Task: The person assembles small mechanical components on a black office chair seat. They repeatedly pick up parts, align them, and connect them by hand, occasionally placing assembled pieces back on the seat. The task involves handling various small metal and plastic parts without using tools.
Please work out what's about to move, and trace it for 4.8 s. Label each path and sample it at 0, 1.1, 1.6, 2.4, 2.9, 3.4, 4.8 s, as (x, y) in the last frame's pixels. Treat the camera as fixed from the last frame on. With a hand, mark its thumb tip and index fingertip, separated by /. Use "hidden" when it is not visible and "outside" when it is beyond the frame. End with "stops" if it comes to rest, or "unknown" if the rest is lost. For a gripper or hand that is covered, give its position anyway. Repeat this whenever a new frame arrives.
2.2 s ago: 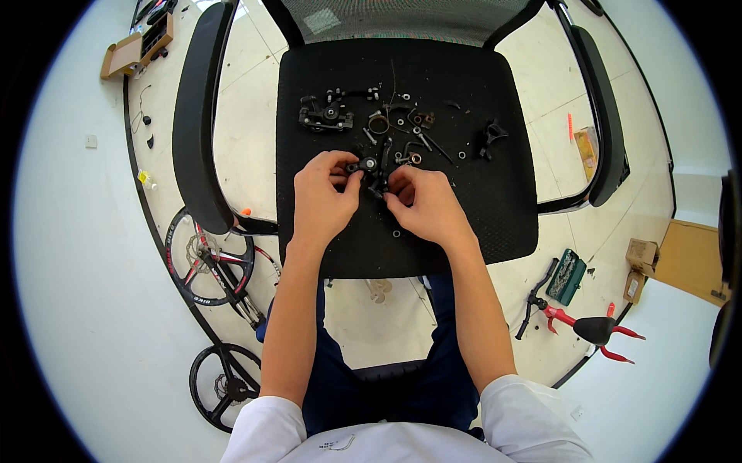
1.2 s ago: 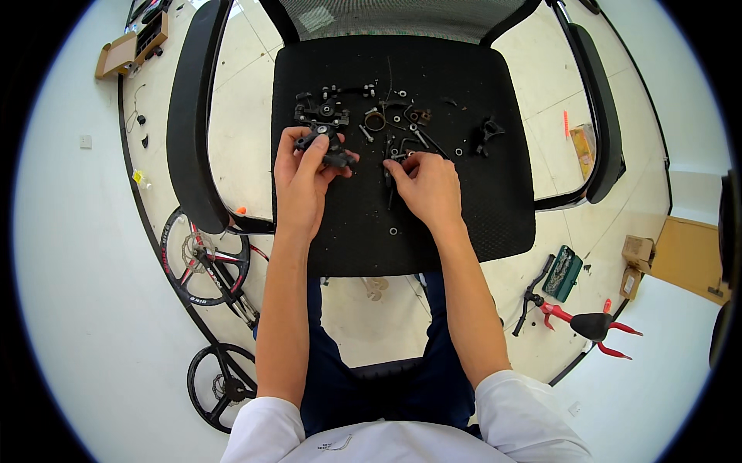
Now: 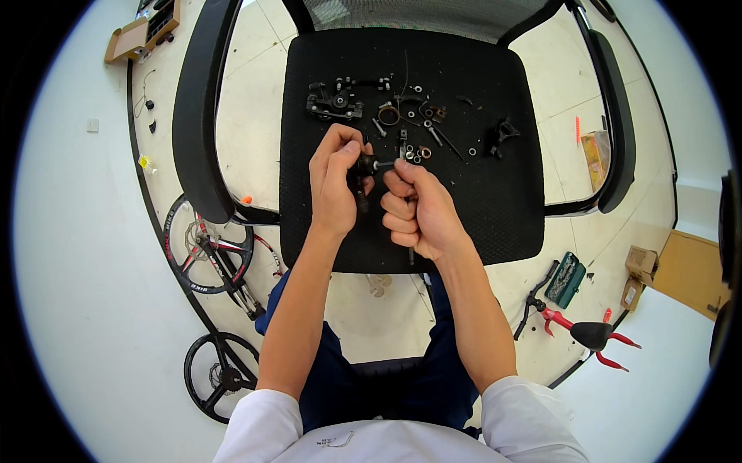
thin black hex key: (409, 212) (429, 201) stops
long dark hex key: (449, 142) (446, 142) (413, 158) (395, 166) (388, 173) (372, 180) hidden
left hand: (349, 142)/(361, 148) (356, 141)/(372, 135) (348, 136)/(369, 131) (370, 144)/(367, 140) (358, 135)/(366, 156) (334, 135)/(356, 165) (363, 137)/(376, 165)
right hand: (399, 159)/(417, 196) (448, 141)/(450, 135) (417, 160)/(409, 171) (397, 159)/(391, 183) (392, 165)/(385, 191) (371, 176)/(376, 189) (415, 172)/(401, 164)

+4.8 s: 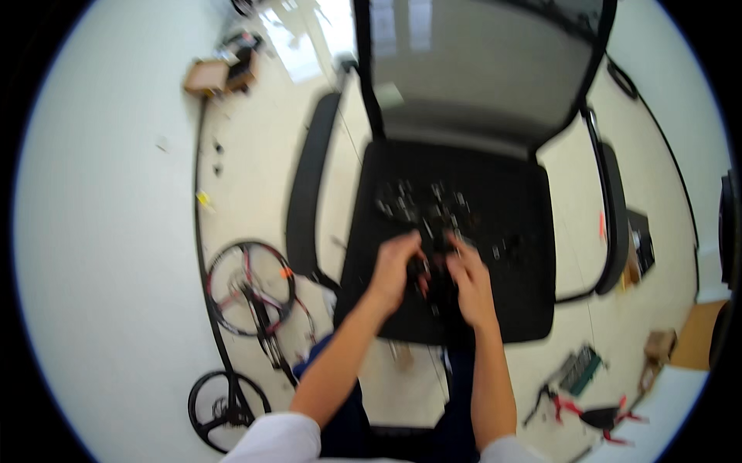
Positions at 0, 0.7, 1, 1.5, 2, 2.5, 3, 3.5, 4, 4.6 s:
long dark hex key: hidden hidden (437, 263) (441, 261) (440, 264) (448, 233) (448, 240) (447, 247) (447, 254) (453, 244)
left hand: (415, 234)/(421, 258) (416, 234)/(421, 262) (411, 228)/(419, 254) (413, 229)/(422, 255) (410, 230)/(421, 256) (424, 235)/(429, 261) (419, 240)/(422, 261) (423, 238)/(425, 258) (425, 244)/(422, 261) (430, 252)/(423, 261)
right hand: (450, 266)/(440, 259) (452, 275)/(434, 252) (453, 273)/(432, 266) (454, 264)/(436, 265) (456, 263)/(433, 268) (447, 265)/(442, 250) (435, 273)/(437, 265) (446, 272)/(438, 266) (442, 264)/(458, 244) (450, 250)/(440, 248)

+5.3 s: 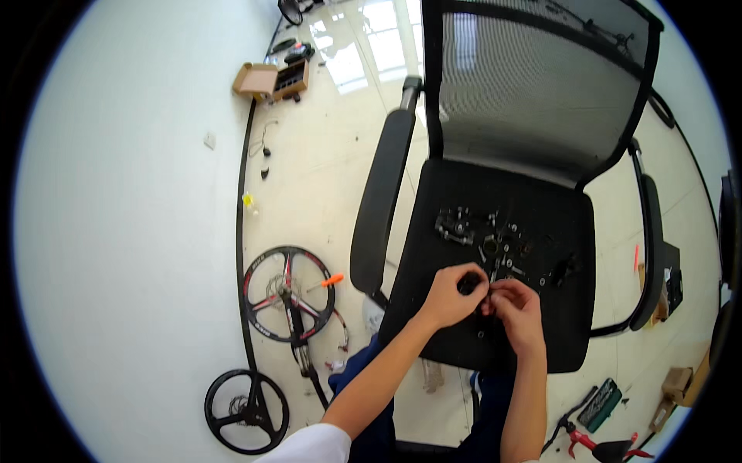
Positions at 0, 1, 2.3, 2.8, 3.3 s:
long dark hex key: hidden hidden (496, 326) (497, 328) (500, 297)
right hand: (497, 296)/(494, 287) (494, 288)/(495, 280) (517, 290)/(495, 280) (533, 283)/(500, 282) (532, 281)/(500, 280)

